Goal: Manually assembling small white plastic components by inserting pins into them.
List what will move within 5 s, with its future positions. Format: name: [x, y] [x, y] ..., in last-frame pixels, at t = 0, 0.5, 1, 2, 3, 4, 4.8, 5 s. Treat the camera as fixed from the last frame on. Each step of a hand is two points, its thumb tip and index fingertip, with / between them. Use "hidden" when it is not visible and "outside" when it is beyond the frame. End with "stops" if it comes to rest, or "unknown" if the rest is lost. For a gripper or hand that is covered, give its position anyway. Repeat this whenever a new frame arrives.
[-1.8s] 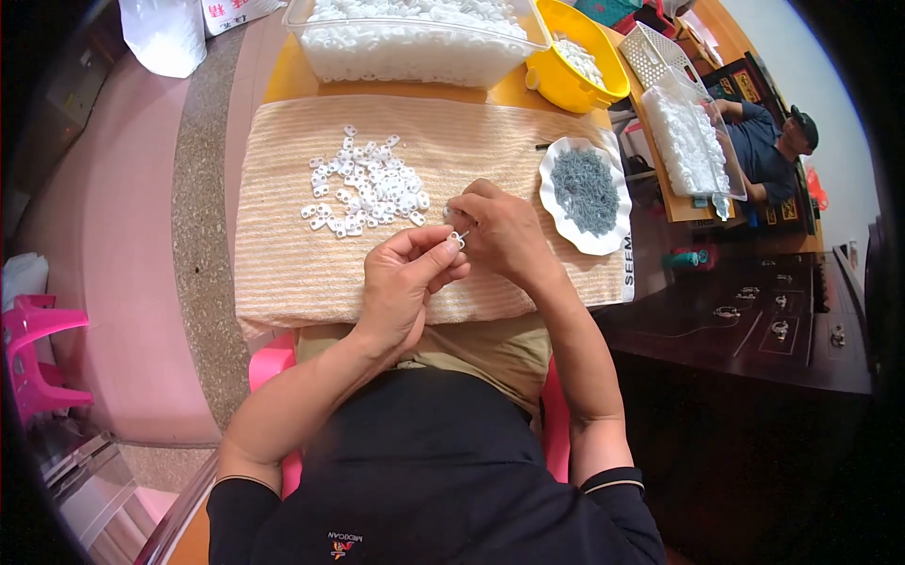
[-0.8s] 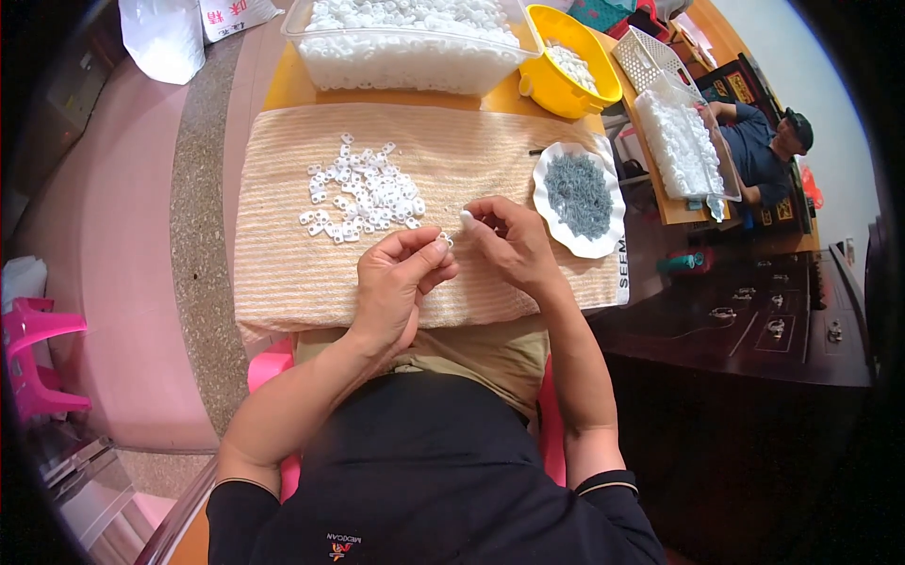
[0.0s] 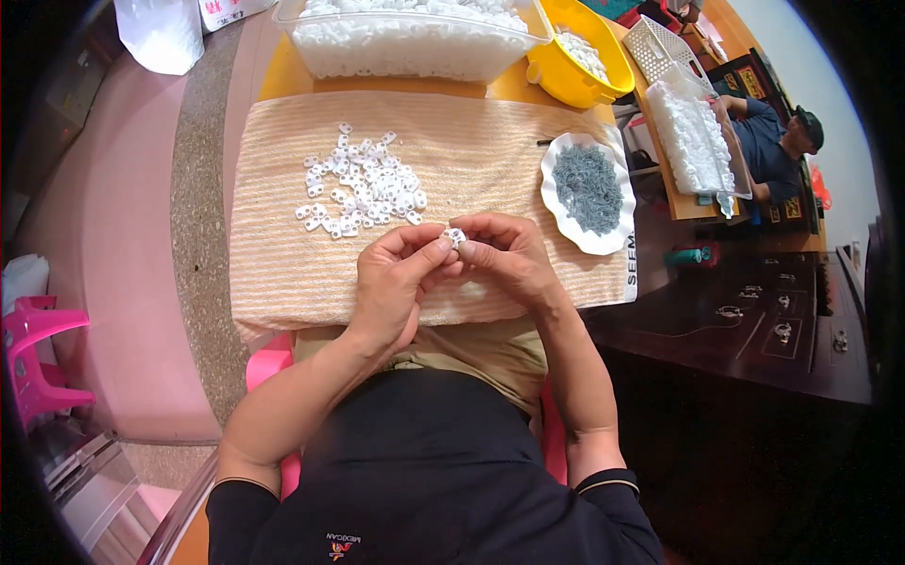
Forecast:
small white plastic piece: [450, 237] [453, 243] [456, 247] [459, 248] stops
small white plastic cover piece: [457, 237] [468, 234] [471, 235] [466, 244] stops
left hand: [441, 241]/[442, 230] [444, 247]/[445, 235] [449, 249]/[451, 239] [454, 250]/[457, 243] [456, 253]/[458, 248] stops
right hand: [464, 246]/[450, 229] [476, 243]/[463, 224] [481, 244]/[467, 225] [477, 253]/[462, 235] [483, 254]/[465, 233] [475, 259]/[462, 236] stops

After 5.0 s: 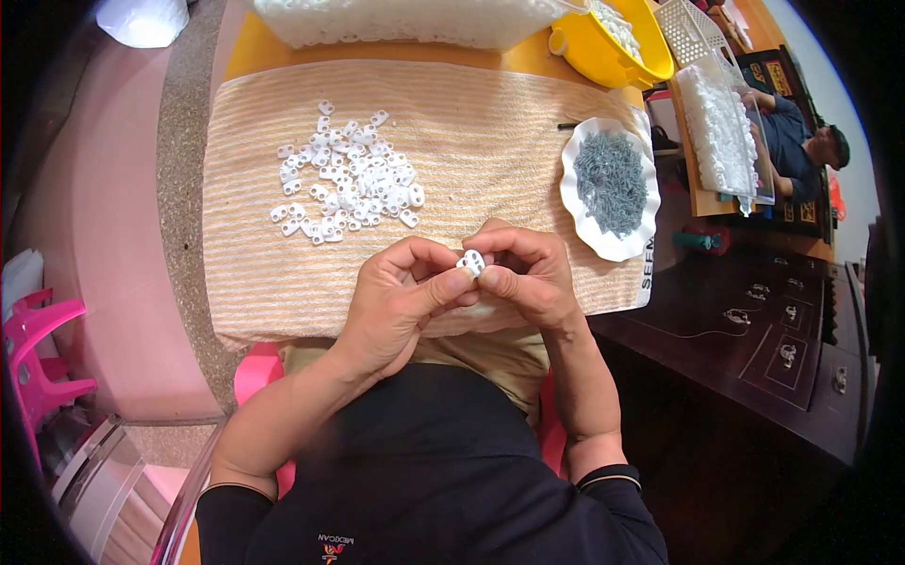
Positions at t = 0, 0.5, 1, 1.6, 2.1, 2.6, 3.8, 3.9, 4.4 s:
small white plastic piece: hidden hidden hidden hidden hidden [421, 191] [458, 251] [461, 258] [467, 266]
left hand: [458, 273]/[455, 260] [464, 283]/[458, 278] [462, 272]/[461, 270] [468, 267]/[467, 266] [476, 278]/[473, 276] [476, 273]/[472, 274] [444, 247]/[451, 248] [446, 249]/[451, 247] [454, 257]/[456, 253]
right hand: [482, 277]/[464, 248] [480, 292]/[467, 265] [478, 283]/[470, 264] [656, 62]/[660, 56] [415, 180]/[427, 163] [421, 179]/[427, 174] [464, 258]/[461, 245] [464, 265]/[464, 255] [567, 226]/[573, 220]

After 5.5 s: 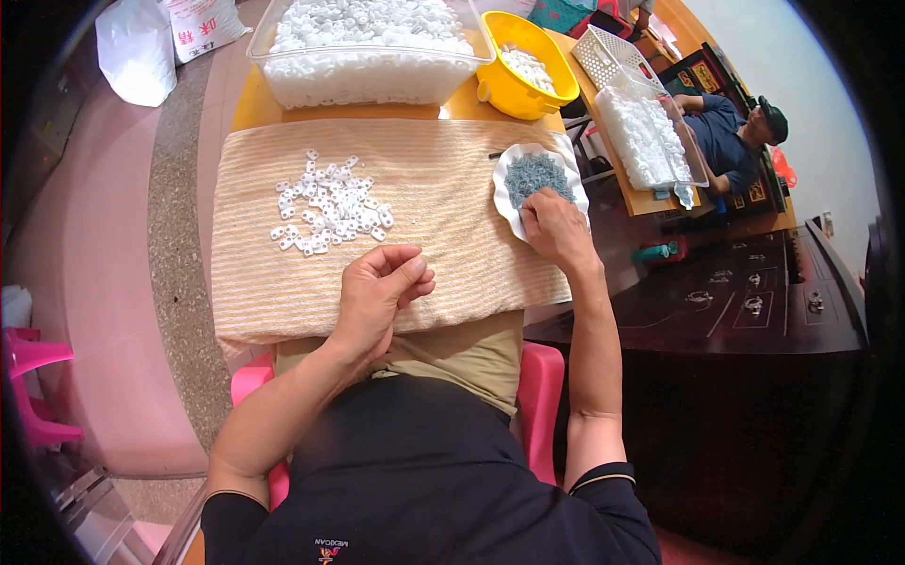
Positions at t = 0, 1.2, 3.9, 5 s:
right hand: [530, 210]/[533, 211] [528, 215]/[526, 211] [504, 217]/[512, 211] [442, 264]/[442, 257]

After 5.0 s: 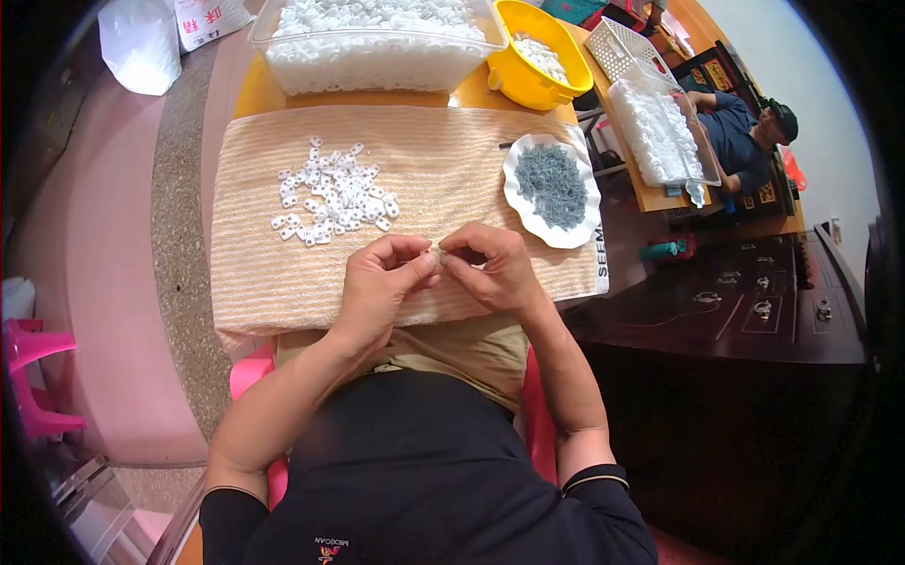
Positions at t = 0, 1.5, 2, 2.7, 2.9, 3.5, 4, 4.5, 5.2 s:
right hand: [448, 256]/[449, 249] [450, 263]/[443, 260] [450, 252]/[445, 252] [447, 255]/[443, 257] [446, 255]/[441, 259] [442, 259]/[436, 263] [445, 253]/[438, 261] [444, 254]/[437, 266] [455, 247]/[438, 250]

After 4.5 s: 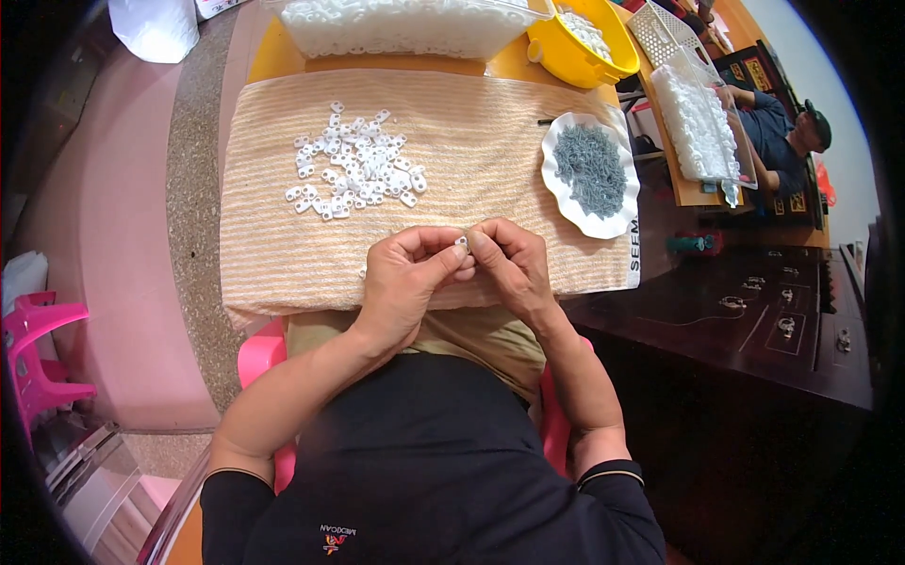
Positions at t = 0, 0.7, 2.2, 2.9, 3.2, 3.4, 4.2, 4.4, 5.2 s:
small white plastic piece: [461, 243] [459, 233] [461, 241] [462, 240] [462, 240] [461, 240] [428, 202] [407, 185] [414, 190]
small metal spring pin: [467, 239] [466, 228] [468, 239] [470, 237] [468, 237] [467, 238] [433, 199] [415, 178] hidden
small white plastic cover piece: [419, 182] [419, 182] [419, 182] [419, 182] [419, 182] [419, 182] [419, 182] [424, 186] [444, 201]
left hand: [462, 248]/[467, 237] [451, 239]/[454, 227] [461, 243]/[466, 235] [458, 242]/[462, 231] [459, 244]/[463, 235] [461, 247]/[462, 236] [415, 213]/[419, 196] [396, 194]/[395, 176] [405, 198]/[405, 182]
right hand: [474, 236]/[465, 248] [486, 229]/[467, 230] [472, 240]/[466, 241] [479, 236]/[470, 232] [475, 240]/[467, 239] [473, 241]/[467, 240] [449, 199]/[446, 186] [425, 189]/[429, 182] [457, 197]/[444, 206]

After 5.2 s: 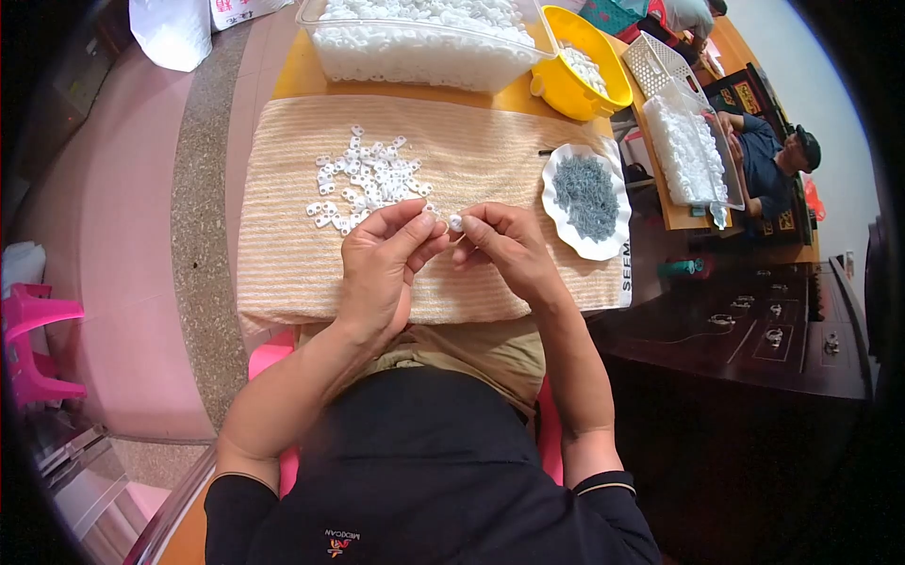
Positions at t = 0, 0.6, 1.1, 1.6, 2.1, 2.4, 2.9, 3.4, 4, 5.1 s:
small white plastic piece: [430, 210] [439, 220] [445, 227] [447, 229] [450, 232] [449, 234] [453, 240] [454, 242] [457, 243] [460, 246]
small white plastic cover piece: [457, 222] [457, 230] [463, 240] [460, 235] [463, 238] [472, 232] [472, 232] [472, 232] [467, 238] [469, 241]
left hand: [422, 218]/[421, 204] [431, 226]/[430, 215] [435, 231]/[435, 221] [438, 234]/[439, 224] [441, 236]/[441, 226] [439, 237]/[441, 226] [446, 244]/[446, 233] [448, 245]/[448, 235] [451, 247]/[453, 238] [455, 251]/[459, 242]
right hand: [467, 219]/[455, 228] [466, 235]/[452, 222] [471, 244]/[455, 230] [468, 241]/[458, 224] [469, 248]/[457, 226] [477, 244]/[466, 220] [477, 244]/[465, 219] [478, 245]/[466, 221] [473, 252]/[460, 231] [475, 255]/[461, 233]

